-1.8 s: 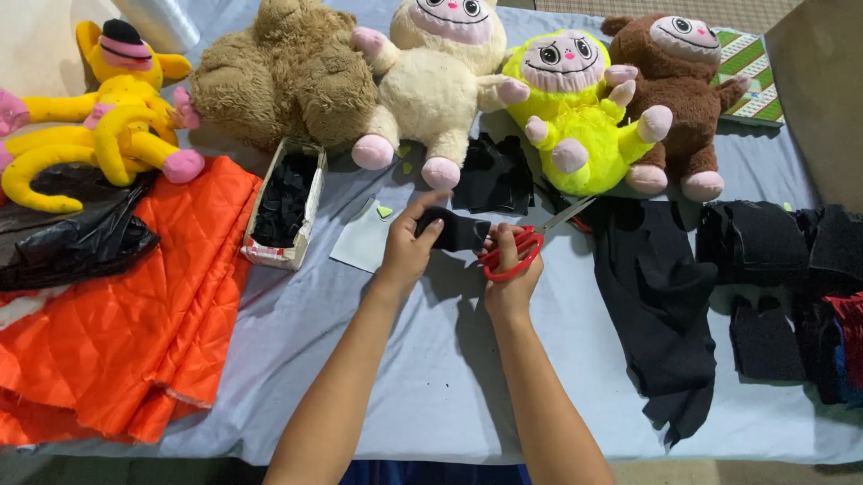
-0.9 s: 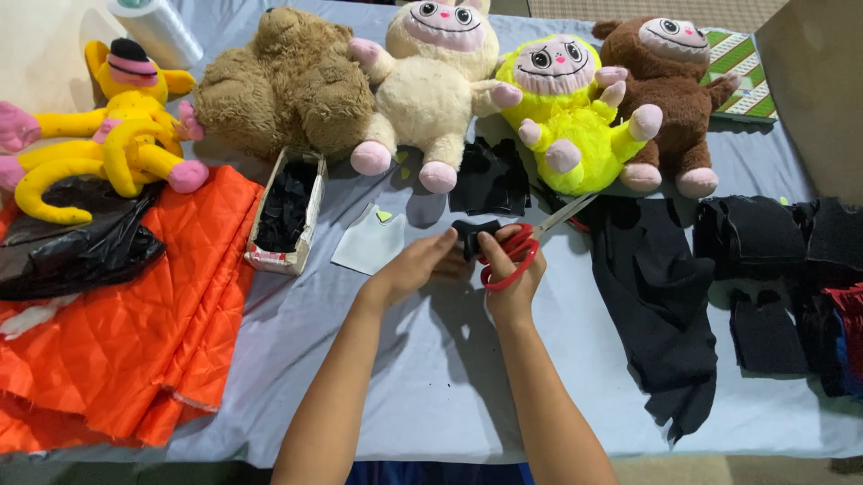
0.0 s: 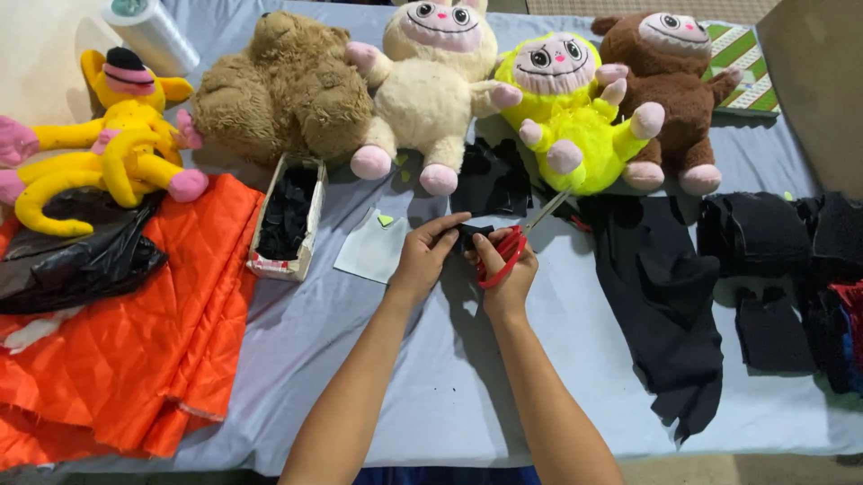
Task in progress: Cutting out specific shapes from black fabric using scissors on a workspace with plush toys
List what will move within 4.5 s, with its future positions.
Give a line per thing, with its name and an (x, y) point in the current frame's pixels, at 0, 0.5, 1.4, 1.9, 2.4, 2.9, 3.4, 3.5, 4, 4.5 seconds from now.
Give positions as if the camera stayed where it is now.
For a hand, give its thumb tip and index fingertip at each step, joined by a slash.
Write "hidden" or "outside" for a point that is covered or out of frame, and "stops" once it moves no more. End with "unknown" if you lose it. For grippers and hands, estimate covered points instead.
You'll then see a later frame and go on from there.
red-handled scissors: (516, 242) (511, 238) (514, 241) (509, 241) (507, 234) (512, 237) (471, 275) (470, 272) stops
small black fabric piece: (471, 237) (463, 224) (458, 230) (459, 242) (458, 235) (442, 193) (431, 191) (436, 194) (443, 201) (442, 202)
left hand: (456, 230)/(468, 212) (447, 229)/(460, 202) (447, 226)/(453, 201) (449, 233)/(461, 221) (448, 227)/(460, 213) (444, 203)/(435, 166) (431, 210)/(420, 164) (433, 218)/(425, 173) (449, 226)/(436, 172) (453, 228)/(439, 172)
right hand: (475, 234)/(488, 235) (471, 234)/(484, 237) (476, 235)/(487, 237) (473, 242)/(485, 240) (468, 242)/(482, 237) (500, 226)/(481, 244) (466, 266)/(448, 302) (461, 268)/(449, 297) (458, 270)/(448, 285) (457, 268)/(452, 288)

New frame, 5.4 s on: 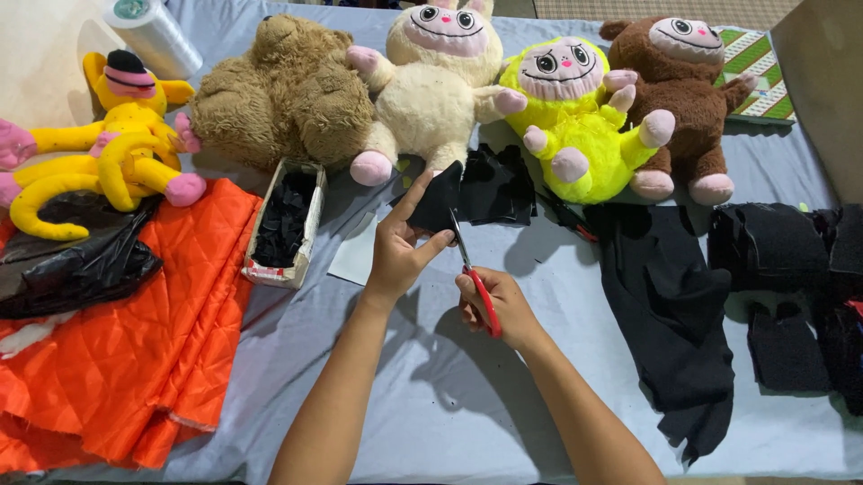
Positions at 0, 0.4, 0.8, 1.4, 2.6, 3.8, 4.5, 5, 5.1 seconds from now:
red-handled scissors: (471, 275) (473, 272) (475, 270) (510, 256) (508, 273) (492, 282) (489, 284) (505, 275) (517, 260)
small black fabric piece: (437, 202) (437, 200) (437, 198) (446, 219) (441, 212) (454, 224) (450, 221) (444, 211) (450, 213)
left hand: (447, 231)/(425, 169) (451, 232)/(424, 167) (454, 231)/(422, 168) (440, 254)/(440, 187) (440, 220)/(431, 185) (466, 244)/(458, 193) (460, 248)/(454, 193) (446, 247)/(438, 190) (453, 252)/(446, 193)
right hand: (455, 277)/(463, 302) (458, 274)/(466, 301) (458, 269)/(467, 300) (499, 245)/(482, 261) (498, 269)/(477, 299) (469, 284)/(478, 306) (470, 286)/(486, 310) (480, 279)/(480, 296) (486, 259)/(483, 269)

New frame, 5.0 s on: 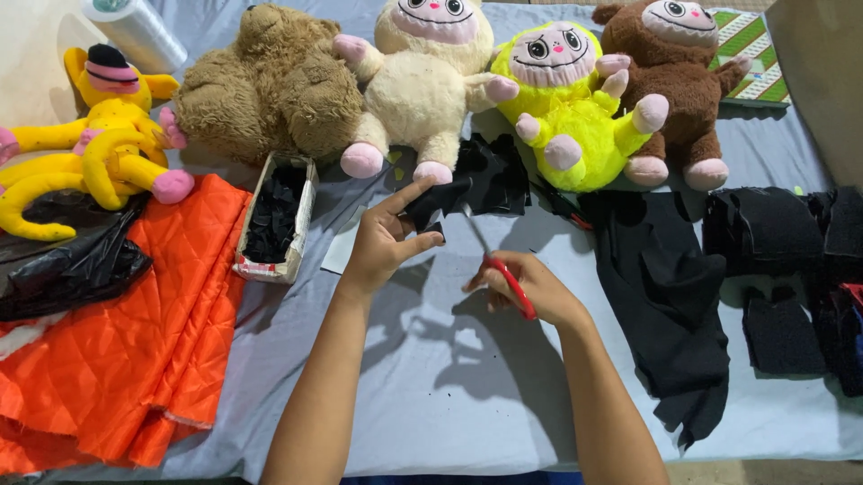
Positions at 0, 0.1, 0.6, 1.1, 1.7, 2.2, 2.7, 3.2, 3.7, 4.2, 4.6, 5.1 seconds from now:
red-handled scissors: (496, 267) (508, 251) (564, 232) (556, 231) (532, 243) (504, 261) (468, 258) (463, 277) stops
small black fabric piece: (437, 203) (442, 205) (506, 235) (499, 237) (484, 270) (454, 304) (414, 265) (434, 257) (461, 252) (503, 240) (470, 171) (473, 183)
left hand: (439, 239)/(430, 181) (446, 244)/(438, 184) (430, 221)/(433, 189) (286, 187)/(278, 169) (415, 219)/(411, 188) (464, 301)/(475, 250) (422, 241)/(425, 212) (430, 235)/(425, 221) (435, 240)/(469, 228) (428, 221)/(442, 199) (413, 208)/(424, 196) (427, 218)/(437, 207)
right hand: (474, 271)/(474, 288) (480, 251)/(477, 261) (523, 223)/(540, 225) (516, 226)/(533, 224) (494, 259)/(501, 248) (468, 285)/(477, 276) (463, 274)/(467, 258) (464, 259)/(459, 250) (488, 245)/(485, 241) (520, 207)/(510, 200) (491, 136)/(486, 126) (546, 191)/(550, 188)

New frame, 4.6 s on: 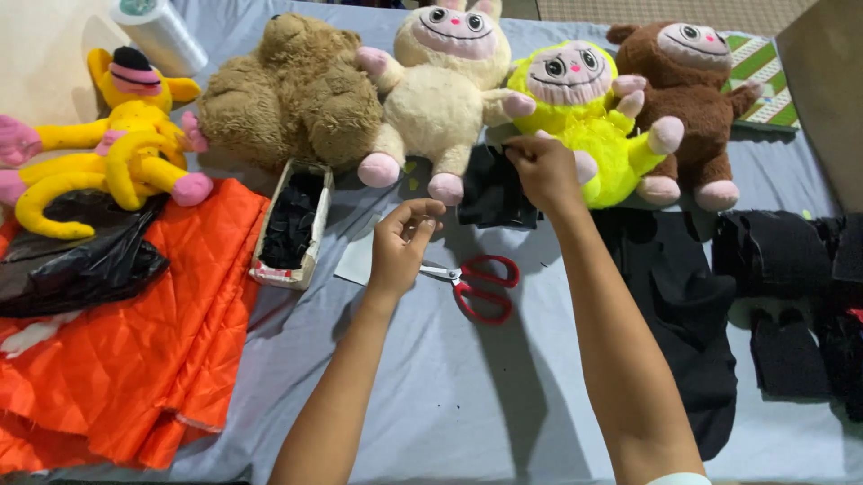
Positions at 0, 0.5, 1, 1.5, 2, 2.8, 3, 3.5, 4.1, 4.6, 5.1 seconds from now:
red-handled scissors: (472, 283) (472, 283) (472, 283) (472, 283) (472, 283) (472, 283) (479, 288) (489, 282) (638, 267) (684, 278) (684, 278)
long black fabric piece: (692, 288) (692, 288) (698, 302) (500, 272) (468, 255) (399, 259) (377, 273) (383, 268) (429, 269) (456, 270) (459, 257)
left hand: (431, 219)/(442, 207) (443, 229)/(454, 218) (466, 243)/(479, 234) (480, 259)/(473, 262) (398, 206)/(389, 210) (342, 207)/(334, 183) (342, 213)/(340, 189) (356, 211)/(353, 187) (432, 232)/(429, 211) (436, 249)/(430, 214) (375, 226)/(374, 193)
right hand: (507, 150)/(502, 139) (560, 206)/(564, 203) (664, 251)/(661, 244) (505, 241)/(497, 236) (518, 236)/(513, 251) (492, 260)/(490, 243) (464, 295)/(475, 263) (479, 300)/(490, 270) (628, 264)/(648, 239) (470, 299)/(465, 246) (507, 282)/(504, 265)

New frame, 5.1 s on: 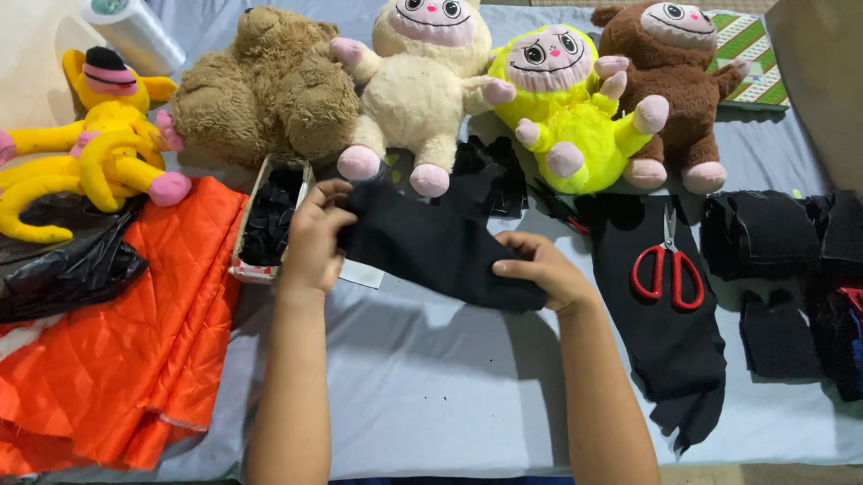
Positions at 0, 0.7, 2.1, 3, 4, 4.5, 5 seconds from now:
long black fabric piece: (434, 248) (424, 256) (455, 270) (457, 269) (473, 285) (457, 300) (450, 274)
white paper pattern template: (360, 272) (360, 272) (360, 272) (367, 254) (458, 237) (477, 265) (482, 272)
left hand: (355, 220)/(351, 187) (351, 237)/(344, 220) (397, 254)/(386, 229) (374, 255)/(333, 232) (449, 227)/(443, 237) (473, 255)/(466, 237) (478, 264)/(456, 235)
right hand: (489, 272)/(486, 255) (496, 238)/(519, 243) (509, 251)/(519, 218) (521, 236)/(532, 213) (523, 293)/(531, 269) (520, 247)/(516, 245) (501, 251)/(504, 249)

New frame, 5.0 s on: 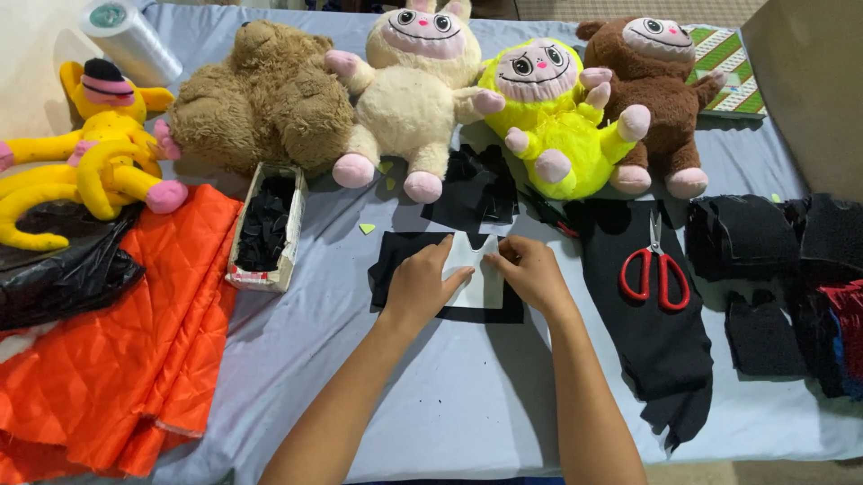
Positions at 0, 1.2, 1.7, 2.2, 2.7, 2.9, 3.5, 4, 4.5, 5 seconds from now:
small yellow-green tailor's chalk: (367, 229) (473, 265) (498, 243) (521, 224) (523, 225) (524, 224) (509, 240) (503, 246) stops
left hand: (471, 268)/(450, 240) (470, 268)/(464, 267) (491, 288)/(485, 258) (505, 295)/(491, 268) (509, 295)/(499, 263) (509, 295)/(500, 263) (510, 297)/(498, 261) stops
right hand: (493, 255)/(496, 253) (473, 268)/(470, 260) (510, 235)/(511, 233) (523, 227)/(519, 227) (530, 225)/(526, 224) (534, 225)/(529, 223) (519, 236)/(513, 231) stops

